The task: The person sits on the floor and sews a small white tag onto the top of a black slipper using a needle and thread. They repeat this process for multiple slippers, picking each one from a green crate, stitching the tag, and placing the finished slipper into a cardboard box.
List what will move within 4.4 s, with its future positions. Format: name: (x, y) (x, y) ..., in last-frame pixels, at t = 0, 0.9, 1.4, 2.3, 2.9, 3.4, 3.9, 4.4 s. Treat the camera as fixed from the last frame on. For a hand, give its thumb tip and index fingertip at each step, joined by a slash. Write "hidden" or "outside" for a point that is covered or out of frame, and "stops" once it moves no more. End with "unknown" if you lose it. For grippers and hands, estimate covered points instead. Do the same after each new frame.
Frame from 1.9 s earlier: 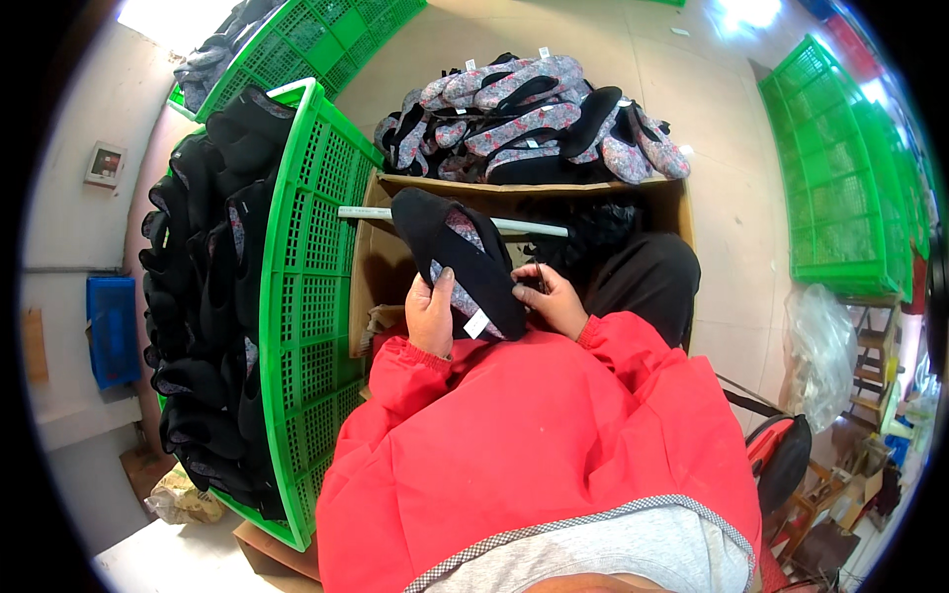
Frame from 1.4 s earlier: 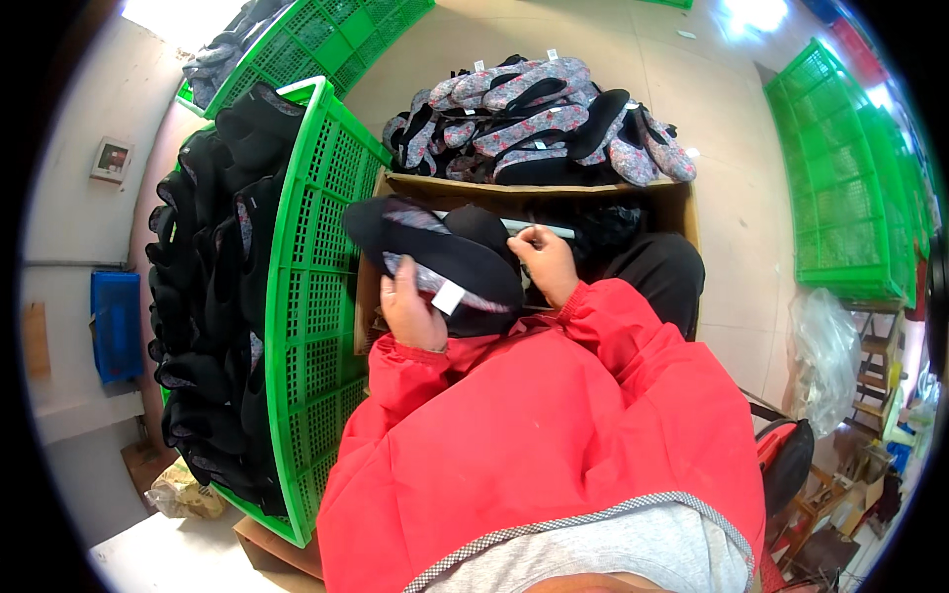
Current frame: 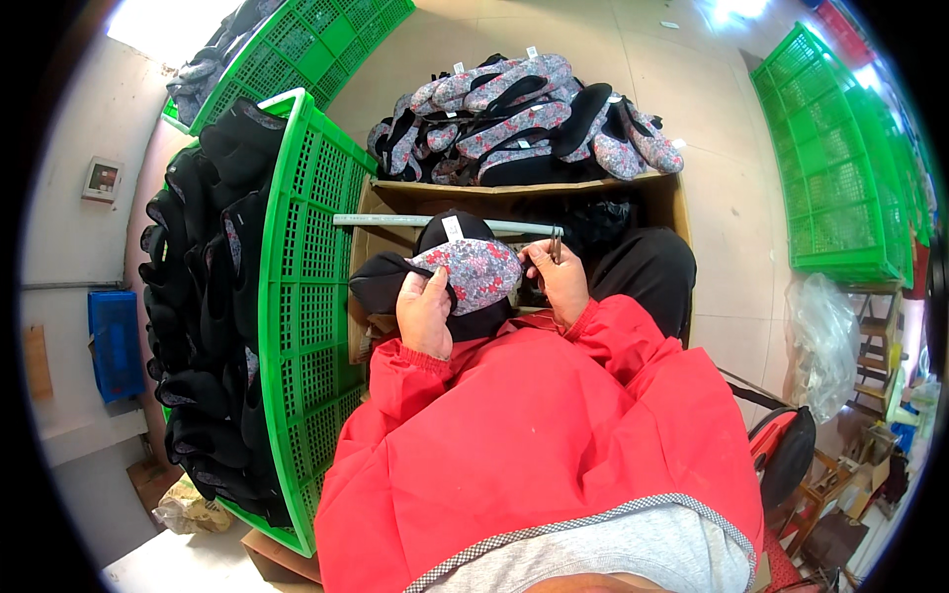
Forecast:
black slipper with floral lining: (445, 282) (442, 298) (465, 308) (483, 317) (490, 316) (492, 316) (487, 313) (435, 282)
small black thread snips: (556, 249) (528, 283) (510, 289) (526, 287) (525, 287) (521, 288) (533, 289) hidden
left hand: (442, 269)/(440, 262) (435, 319)/(433, 326) (479, 291)/(491, 276) (502, 287)/(498, 286) (498, 283)/(496, 280) (499, 282)/(496, 280) (498, 265)/(489, 268) (495, 267)/(501, 255)
right hand: (532, 246)/(527, 257) (506, 311)/(498, 282) (503, 318)/(494, 289) (526, 309)/(513, 280) (528, 301)/(514, 285) (524, 300)/(513, 286) (526, 311)/(516, 288) (526, 298)/(529, 288)

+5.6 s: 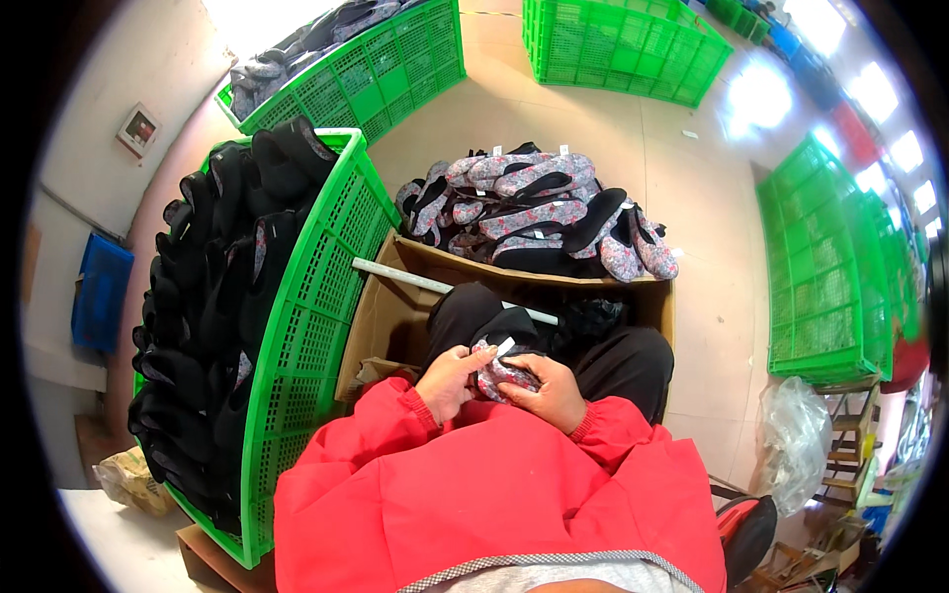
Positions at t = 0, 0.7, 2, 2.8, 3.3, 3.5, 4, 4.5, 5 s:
black slipper with floral lining: (497, 371) (496, 358) (491, 333) (475, 342) (479, 342) (475, 336) (468, 333) (463, 326) (467, 334)
small black thread snips: hidden (510, 324) (522, 302) (509, 326) (526, 322) (511, 331) (499, 341) (493, 339) (512, 347)
left hand: (491, 343)/(488, 355) (489, 339)/(477, 337) (490, 349)/(470, 349) (463, 355)/(463, 330) (468, 357)/(469, 337) (470, 351)/(469, 332) (446, 298)/(442, 298) (433, 291)/(429, 291) (436, 325)/(441, 309)
right hand: (507, 386)/(509, 363) (491, 339)/(488, 335) (494, 309)/(497, 309) (479, 341)/(483, 324) (512, 332)/(519, 311) (512, 345)/(503, 322) (509, 355)/(492, 336) (498, 349)/(485, 335) (505, 359)/(496, 344)

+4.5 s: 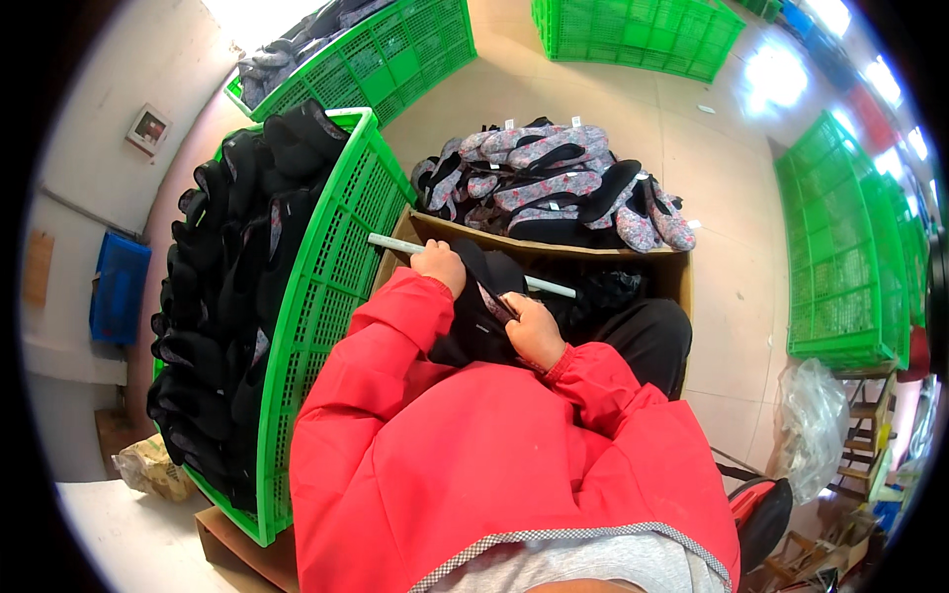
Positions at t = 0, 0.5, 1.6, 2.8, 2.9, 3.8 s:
black slipper with floral lining: (477, 296) (481, 304) (487, 311) (502, 304) stops
small black thread snips: (507, 308) (527, 316) hidden (596, 289) (593, 292) hidden
left hand: (448, 264)/(444, 264) (450, 295)/(454, 280) (435, 241)/(435, 237) (405, 251)/(424, 255) (404, 251)/(422, 255) (427, 246)/(433, 241)
right hand: (513, 319)/(500, 305) (520, 329)/(510, 314) (542, 314)/(532, 297) (570, 282)/(562, 279) (568, 285)/(560, 282) (574, 297)/(567, 291)

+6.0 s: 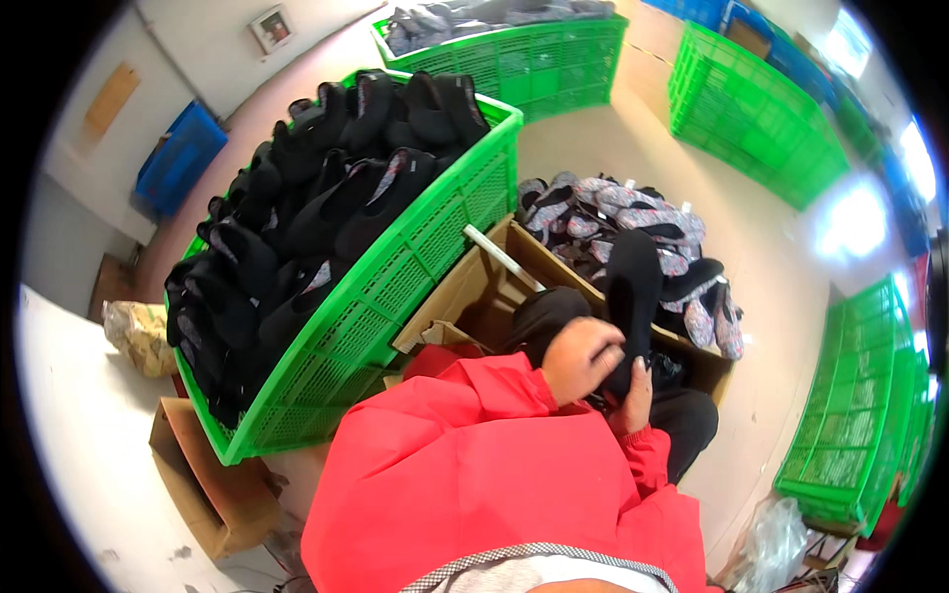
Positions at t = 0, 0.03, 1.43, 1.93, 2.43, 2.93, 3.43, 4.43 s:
inside-out floral slipper: (727, 323) (727, 323) (727, 323) (727, 323) (727, 323) (727, 323) (724, 321) (675, 318)
left hand: (606, 346)/(603, 321) (617, 364)/(617, 344) (684, 529)/(718, 535) (697, 543)/(748, 554) (693, 399)/(701, 402) (694, 364)/(718, 339) (703, 335)/(719, 324) (643, 303)/(656, 309)
right hand: (640, 361)/(629, 354) (644, 362)/(631, 354) (619, 383)/(614, 378) (610, 383)/(606, 378) (593, 382)/(593, 377) (610, 379)/(614, 372) (609, 383)/(615, 377) (620, 379)/(620, 374)

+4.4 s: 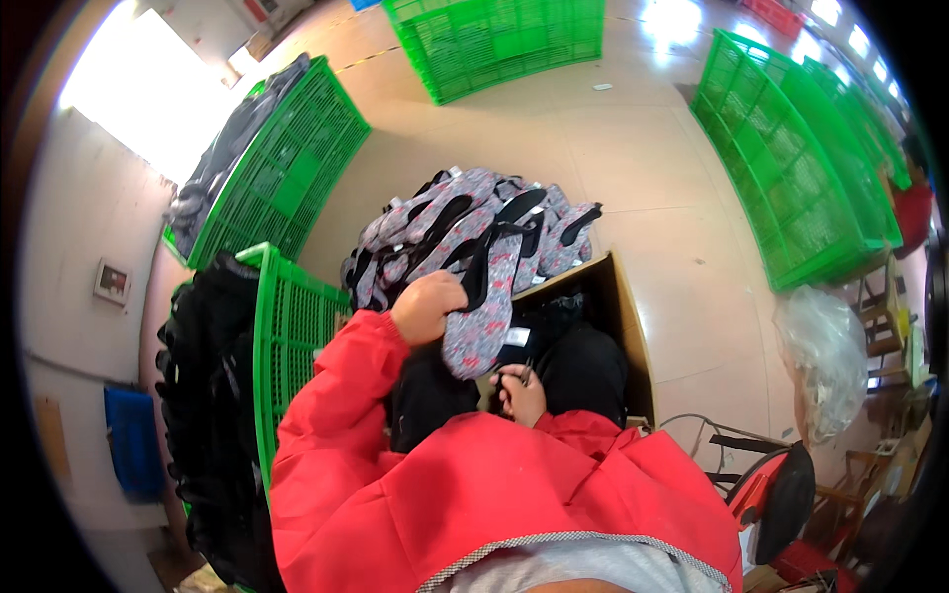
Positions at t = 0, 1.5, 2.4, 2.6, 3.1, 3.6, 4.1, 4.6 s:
inside-out floral slipper: (483, 301) (432, 452) (436, 459) (435, 458) (429, 459) (435, 450) stops
small black thread snips: (523, 374) (499, 394) (494, 419) (492, 421) (527, 373) (494, 404) (487, 397) (484, 393)
left hand: (448, 314)/(462, 308) (452, 407)/(460, 393) (455, 407)/(464, 403) (453, 408)/(463, 406) (464, 405)/(461, 397) (471, 378)/(473, 383) (475, 375)/(478, 380) (479, 377)/(483, 385)
right hand: (506, 375)/(504, 369) (489, 396)/(491, 399) (488, 426)/(485, 421) (485, 429)/(482, 424) (505, 379)/(502, 374) (500, 402)/(495, 409) (485, 395)/(487, 402) (484, 392)/(484, 399)

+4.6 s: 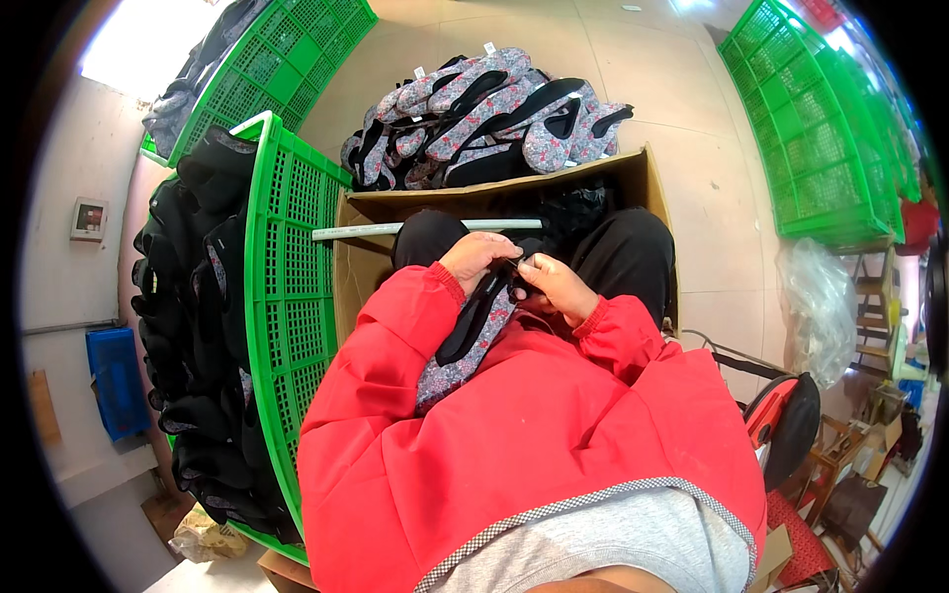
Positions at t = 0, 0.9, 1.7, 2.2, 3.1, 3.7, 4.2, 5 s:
left hand: (514, 250)/(518, 259) (517, 251)/(518, 259) (508, 242)/(512, 245) (494, 273)/(500, 252) (479, 282)/(503, 262) (488, 275)/(492, 265) stops
right hand: (521, 267)/(519, 275) (521, 267)/(521, 275) (538, 265)/(535, 273) (536, 263)/(529, 270) (515, 287)/(515, 276) (527, 271)/(518, 267) (511, 287)/(508, 279) (523, 269)/(519, 269)

